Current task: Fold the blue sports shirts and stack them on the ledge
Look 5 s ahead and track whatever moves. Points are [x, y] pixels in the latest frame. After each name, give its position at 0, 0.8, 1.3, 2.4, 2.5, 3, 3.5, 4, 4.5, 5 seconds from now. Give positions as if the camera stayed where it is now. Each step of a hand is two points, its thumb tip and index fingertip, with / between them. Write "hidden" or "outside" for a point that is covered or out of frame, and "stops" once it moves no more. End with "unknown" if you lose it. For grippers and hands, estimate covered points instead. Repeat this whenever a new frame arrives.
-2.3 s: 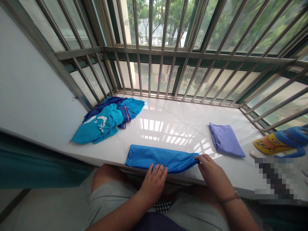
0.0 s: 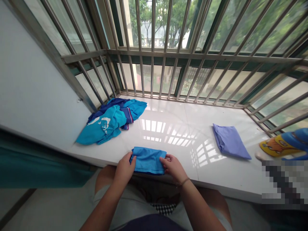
blue sports shirt: [149, 160] [179, 157] hidden [231, 140] stops
turquoise T-shirt with white print: [103, 126] [103, 126] [103, 126] [103, 126] [103, 126] [103, 126] [103, 126] [102, 125] [114, 129] [129, 134]
left hand: [134, 156]/[134, 154] [156, 152]/[158, 148] [156, 153]/[157, 147] [155, 154]/[157, 147] [155, 154]/[157, 147] [154, 154]/[157, 147] [124, 136]/[125, 131] [108, 132]/[105, 132] unknown
right hand: [159, 158]/[160, 157] [188, 153]/[186, 152] unknown

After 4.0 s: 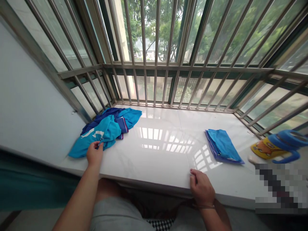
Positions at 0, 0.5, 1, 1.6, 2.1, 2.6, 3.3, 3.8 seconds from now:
turquoise T-shirt with white print: [96, 136] [109, 139] [123, 143] [170, 165] [170, 165] [170, 164] [170, 159] [165, 160]
right hand: [193, 175]/[191, 172] [194, 175]/[191, 172] [194, 175]/[191, 172] [190, 175]/[191, 171] [191, 175]/[191, 172] [180, 187]/[177, 183] [179, 168]/[176, 165] [185, 164]/[177, 165]

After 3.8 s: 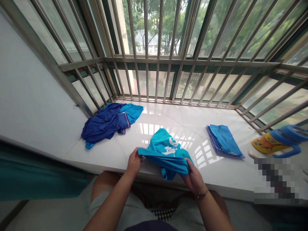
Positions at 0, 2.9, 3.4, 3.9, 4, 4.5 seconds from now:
turquoise T-shirt with white print: [167, 154] [162, 177] [162, 212] [181, 191] [178, 188] [173, 178]
left hand: [141, 150]/[145, 150] [142, 197]/[150, 182] [159, 215]/[166, 200] [139, 177]/[137, 183] [135, 178]/[133, 183] [131, 179]/[129, 183]
right hand: [187, 157]/[179, 158] [179, 191]/[179, 173] [157, 217]/[161, 222] [203, 194]/[197, 190] [202, 190]/[195, 188] [209, 168]/[204, 164]

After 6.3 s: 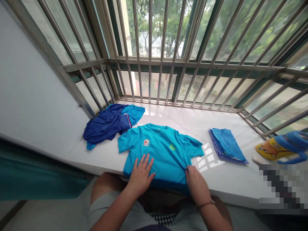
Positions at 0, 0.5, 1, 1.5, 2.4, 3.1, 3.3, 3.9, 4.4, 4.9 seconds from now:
turquoise T-shirt with white print: [161, 155] [166, 161] [164, 159] [163, 161] [163, 161] [167, 162] stops
left hand: [153, 172]/[154, 159] [151, 189]/[156, 178] [123, 150]/[120, 147] [133, 132]/[133, 131] [150, 139]/[149, 137] [164, 138]/[165, 135] [180, 153]/[179, 145] [186, 155]/[183, 143] [184, 155]/[184, 150] [182, 155]/[184, 149]
right hand: [187, 171]/[186, 173] [198, 191]/[196, 193] [179, 164]/[179, 157] [178, 162]/[178, 154] [179, 153]/[179, 149] [192, 149]/[192, 144] [204, 153]/[213, 154] [217, 160]/[221, 161] [218, 156]/[220, 153] [215, 153]/[213, 147]

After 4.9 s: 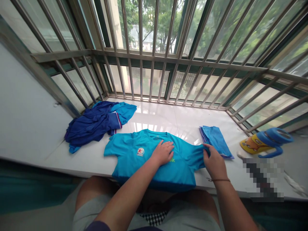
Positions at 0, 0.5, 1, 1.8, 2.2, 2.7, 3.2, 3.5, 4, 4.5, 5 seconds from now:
turquoise T-shirt with white print: [157, 164] [152, 161] [150, 161] [152, 161] [150, 160] [154, 160] [153, 159] [154, 159] [155, 159] [154, 161] [153, 158]
left hand: [173, 153]/[175, 147] [166, 146]/[170, 144] [173, 148]/[173, 140] [149, 141]/[152, 137] [110, 148]/[106, 149] [143, 173]/[146, 168] [126, 169]/[130, 158] [126, 164]/[131, 156] [115, 160]/[125, 154] [115, 161]/[125, 155] [112, 161]/[120, 153]
right hand: [204, 150]/[202, 144] [180, 188]/[170, 180] [186, 171]/[183, 166] [185, 171]/[184, 166] [165, 164]/[163, 158] [156, 159]/[153, 157] [149, 159]/[153, 161] [148, 150]/[150, 152] [142, 172]/[147, 171] [148, 148]/[146, 145] [145, 138]/[147, 131]

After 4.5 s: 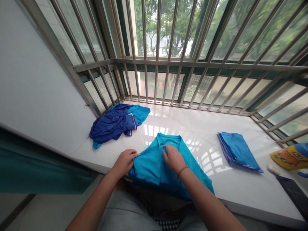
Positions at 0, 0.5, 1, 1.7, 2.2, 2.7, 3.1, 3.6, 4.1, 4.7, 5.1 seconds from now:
turquoise T-shirt with white print: [168, 164] [167, 162] [168, 162] [167, 162] [169, 164] [168, 161] [169, 157] [172, 156] [171, 162] stops
left hand: [131, 159]/[140, 155] [129, 159]/[136, 153] [145, 172]/[150, 162] [132, 164]/[136, 160] [154, 137]/[154, 136] [161, 132]/[157, 131] [163, 118]/[160, 117] [161, 127]/[160, 127] [148, 171]/[154, 167] [150, 172]/[154, 171] [144, 152]/[146, 152]
right hand: [163, 151]/[161, 148] [159, 140]/[160, 133] [159, 141]/[160, 132] [188, 151]/[186, 148] [185, 145]/[185, 144] [179, 135]/[181, 136] [180, 120]/[181, 120] [190, 130]/[190, 130] [187, 182]/[181, 178] [184, 181]/[182, 179] [195, 168]/[193, 168]

